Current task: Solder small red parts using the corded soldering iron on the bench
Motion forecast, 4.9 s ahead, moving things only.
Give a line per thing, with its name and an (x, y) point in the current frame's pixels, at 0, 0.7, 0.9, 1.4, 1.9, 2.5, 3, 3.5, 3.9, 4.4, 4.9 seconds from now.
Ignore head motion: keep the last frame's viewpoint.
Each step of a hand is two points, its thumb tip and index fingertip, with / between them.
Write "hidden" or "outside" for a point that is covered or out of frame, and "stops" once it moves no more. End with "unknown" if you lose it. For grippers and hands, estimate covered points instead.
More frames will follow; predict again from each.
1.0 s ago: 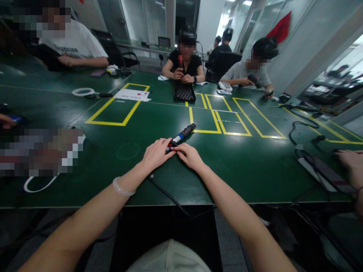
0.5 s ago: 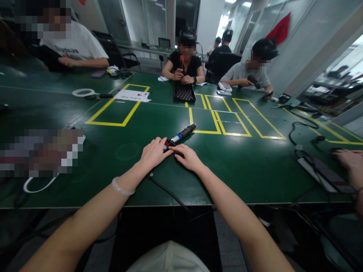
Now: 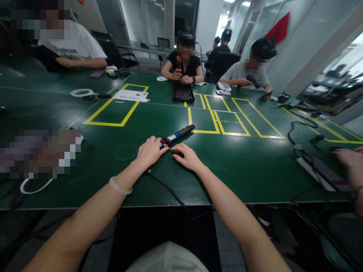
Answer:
black corded soldering iron with blue label: (175, 136) (134, 125) (120, 123) (117, 122) stops
small red part: hidden hidden hidden hidden (161, 140) (173, 153) stops
left hand: (167, 148)/(161, 142) (131, 135)/(118, 135) (119, 135)/(103, 135) (113, 134)/(106, 132) (160, 142)/(161, 140) (173, 155)/(172, 153) (173, 153)/(171, 155) (172, 154)/(172, 151) (171, 153)/(172, 151) (170, 150)/(169, 155) (172, 153)/(172, 152)

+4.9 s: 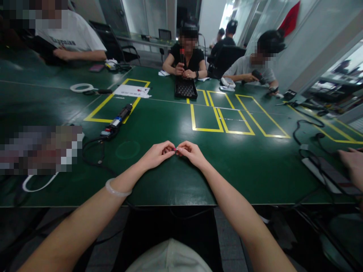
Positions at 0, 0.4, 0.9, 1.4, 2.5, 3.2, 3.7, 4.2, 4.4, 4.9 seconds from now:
black corded soldering iron with blue label: (117, 122) (117, 122) (117, 122) (121, 120) (149, 127) (182, 139) (182, 139) (182, 139) (183, 138) (178, 135)
left hand: (175, 152)/(175, 151) (175, 151)/(174, 152) (175, 152)/(174, 153) (128, 129)/(120, 122) (147, 140)/(142, 134) (172, 154)/(173, 143) (174, 154)/(173, 143) (175, 150)/(169, 145) (175, 151)/(169, 145) (169, 145)/(163, 139)

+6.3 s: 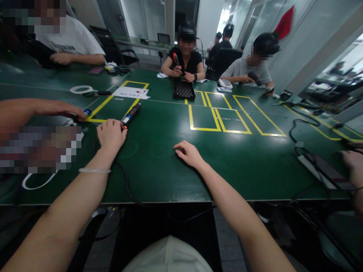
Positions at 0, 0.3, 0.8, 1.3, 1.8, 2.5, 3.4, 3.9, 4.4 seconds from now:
small red part: hidden hidden hidden (152, 124) (176, 144) stops
left hand: (126, 130)/(120, 126) (126, 129)/(120, 125) (126, 128)/(120, 125) (151, 127)/(151, 126) (177, 147)/(176, 146) stops
right hand: (177, 152)/(174, 150) (177, 152)/(174, 150) (177, 152)/(174, 151) (177, 150)/(174, 150) (176, 149)/(175, 144) (176, 149)/(177, 145) (188, 135)/(183, 145) (190, 134)/(186, 145) (176, 150)/(177, 146)

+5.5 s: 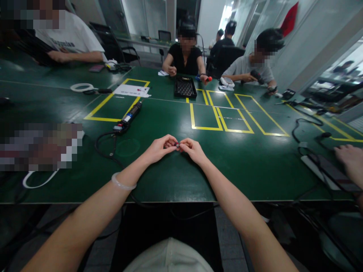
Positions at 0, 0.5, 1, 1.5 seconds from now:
black corded soldering iron with blue label: (128, 118) (128, 118) (128, 118) (137, 119)
left hand: (177, 148)/(177, 143) (166, 136)/(166, 137) (129, 131)/(117, 127) (139, 133)/(132, 127)

